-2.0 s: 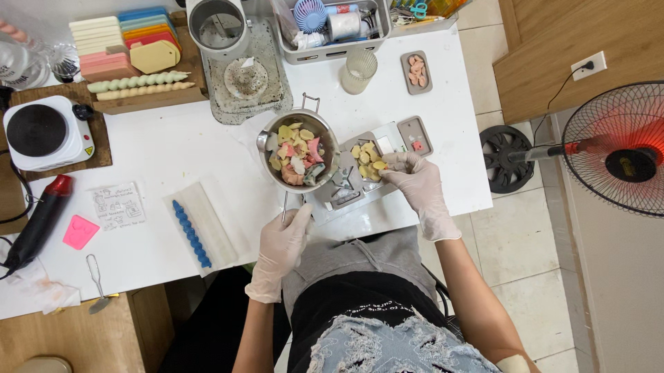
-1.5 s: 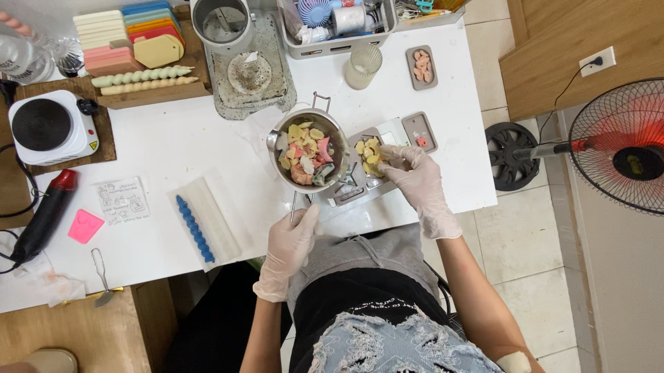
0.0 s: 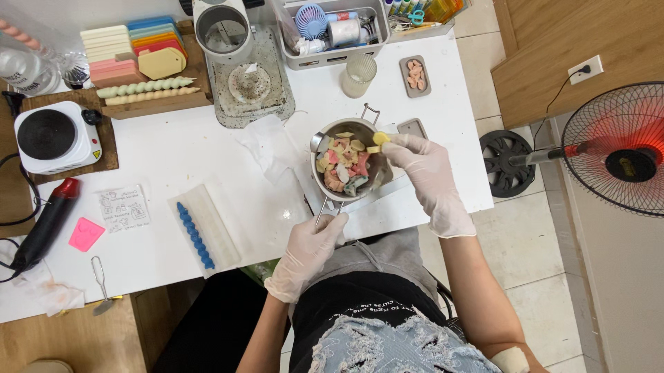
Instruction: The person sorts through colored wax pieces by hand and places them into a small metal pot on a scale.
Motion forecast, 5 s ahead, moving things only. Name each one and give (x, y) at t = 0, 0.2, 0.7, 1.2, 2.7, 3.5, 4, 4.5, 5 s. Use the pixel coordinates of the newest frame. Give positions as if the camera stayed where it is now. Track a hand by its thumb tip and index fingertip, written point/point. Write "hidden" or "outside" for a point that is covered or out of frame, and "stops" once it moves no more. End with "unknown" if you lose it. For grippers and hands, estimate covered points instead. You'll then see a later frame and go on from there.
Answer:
small steel melting pot: (349, 159) (329, 156) (299, 158) (302, 158) (338, 158) (321, 150) (342, 153) (333, 147) (309, 149)
round yellow wax piece: (381, 138) (401, 138) (376, 140) (378, 161) hidden hidden hidden hidden hidden
yellow wax piece: hidden hidden hidden hidden (343, 140) (375, 165) hidden hidden hidden
large pink wax chunk: (362, 164) (345, 160) (318, 159) (320, 159) (349, 162) (335, 151) (347, 152) (407, 126) (431, 132)
left hand: (345, 219)/(341, 241) (329, 215)/(329, 234) (307, 215)/(308, 238) (309, 213)/(310, 238) (340, 217)/(339, 232) (324, 209)/(321, 232) (350, 214)/(343, 230) (341, 206)/(341, 225) (320, 207)/(324, 226)
right hand: (386, 149)/(382, 145) (402, 148)/(400, 144) (380, 150)/(381, 140) (376, 162)/(377, 150) (347, 145)/(350, 134) (375, 173)/(378, 159) (343, 163)/(359, 154) (416, 135)/(408, 143) (441, 129)/(431, 139)

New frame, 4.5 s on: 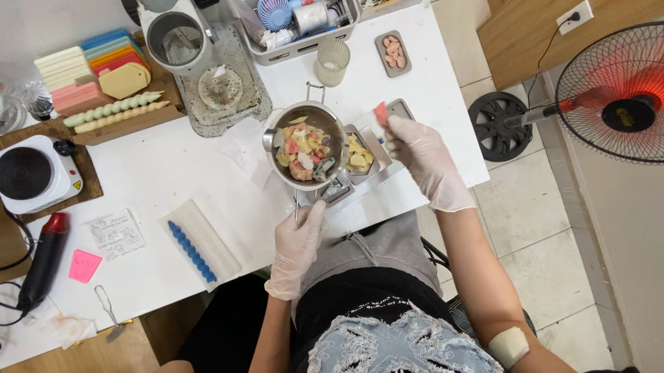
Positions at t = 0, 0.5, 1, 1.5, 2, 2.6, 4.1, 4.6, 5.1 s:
small steel melting pot: (306, 145) (282, 150) (285, 151) (282, 151) (285, 157) (254, 181) (228, 165) (242, 160) (240, 163)
large pink wax chunk: (381, 113) (412, 112) (409, 103) (441, 95) (436, 123) (161, 164) (119, 218) (134, 204) (106, 220)
left hand: (322, 206)/(325, 225) (301, 209)/(309, 227) (299, 211)/(306, 226) (299, 210)/(306, 228) (301, 215)/(308, 234) (281, 219)/(293, 240) (266, 224)/(281, 236) (274, 218)/(287, 237) (273, 220)/(286, 238)
right hand: (391, 122)/(385, 130) (423, 107)/(413, 120) (417, 102)/(412, 115) (449, 100)/(434, 114) (456, 131)/(430, 135) (171, 147)/(135, 165) (114, 213)/(103, 220) (140, 207)/(116, 192) (124, 216)/(109, 212)

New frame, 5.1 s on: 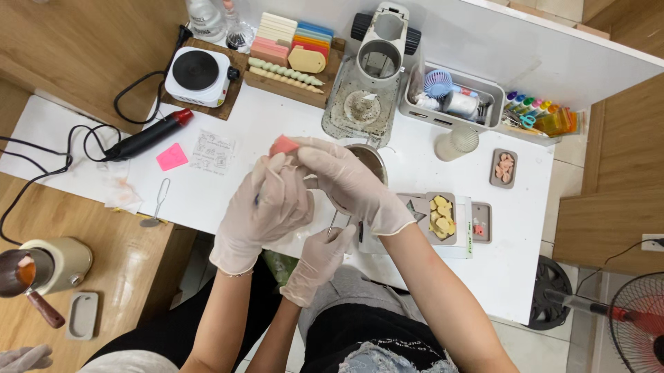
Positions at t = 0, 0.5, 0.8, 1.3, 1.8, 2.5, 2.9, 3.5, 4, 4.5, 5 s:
small steel melting pot: (358, 171) (362, 173) (378, 173) (422, 191) (421, 191) (414, 195) (417, 198) (353, 171) (358, 173) (345, 169) (324, 165)
small pink wax chunk: hidden hidden hidden hidden (427, 199) (457, 214) (469, 205) (531, 225) (484, 237) (480, 232) (480, 232)
left hand: (352, 230)/(347, 251) (355, 239)/(354, 254) (369, 231)/(363, 253) (405, 253)/(392, 262) (402, 252)/(397, 259) (396, 254)/(390, 267) (398, 254)/(389, 274) (350, 228)/(346, 244) (353, 227)/(348, 248) (344, 222)/(340, 242) (329, 220)/(329, 243)
right hand: (303, 153)/(283, 142) (319, 175)/(304, 170) (421, 178)/(405, 170) (414, 208)/(438, 208) (422, 206)/(437, 204) (475, 216)/(451, 220) (484, 206)/(460, 206) (538, 226)/(526, 225) (492, 237)/(492, 237) (522, 222)/(517, 217) (364, 251)/(368, 240)

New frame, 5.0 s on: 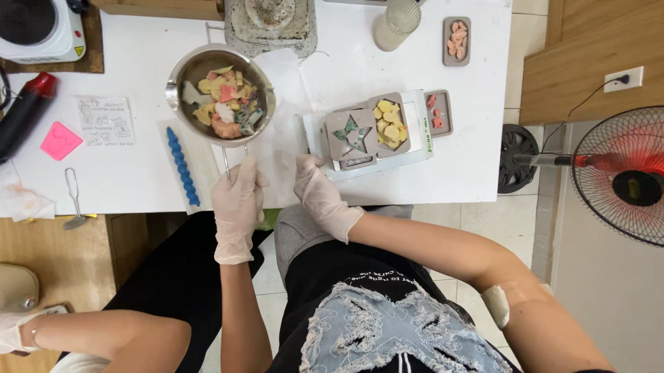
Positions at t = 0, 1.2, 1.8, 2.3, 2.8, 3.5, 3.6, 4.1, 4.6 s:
small steel melting pot: (221, 95) (236, 104) (275, 99) (268, 97) (334, 104) (367, 120) (371, 122) (364, 118) (320, 100)
tiny yellow wax crumb: (314, 163) (301, 145) (419, 117) (399, 126) hidden hidden hidden hidden hidden
pink wax fragment: hidden hidden hidden hidden hidden (367, 129) (369, 133) (380, 117) (441, 115)
left hand: (253, 160)/(265, 185) (261, 167)/(270, 187) (289, 165)/(293, 187) (286, 165)/(288, 187) (329, 179)/(328, 194) (355, 191)/(349, 205) (355, 191)/(350, 204) (350, 189)/(347, 200) (318, 172)/(316, 194)
right hand: (316, 177)/(317, 164) (308, 150)/(311, 147) (420, 120)/(425, 120) (400, 126)/(404, 121) (359, 126)/(363, 107) (371, 134)/(373, 120) (373, 137)/(375, 123) (391, 127)/(390, 116) (449, 111)/(447, 113)

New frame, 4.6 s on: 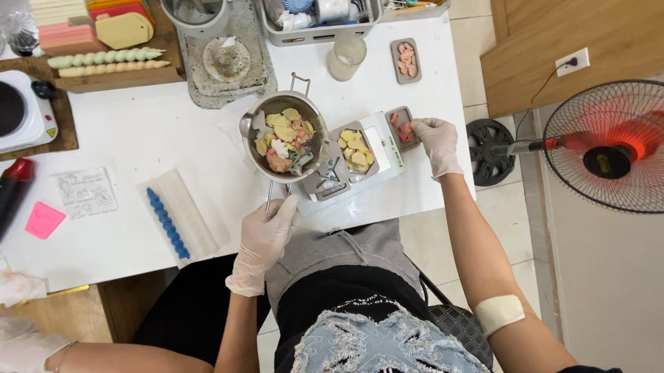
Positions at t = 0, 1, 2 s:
small steel melting pot: (285, 136) (313, 130) (305, 133)
left hand: (295, 202)/(296, 222) (317, 199)/(314, 208) (311, 204)/(312, 219)
right hand: (413, 123)/(412, 125) (322, 138)/(328, 124) (416, 121)/(415, 125)

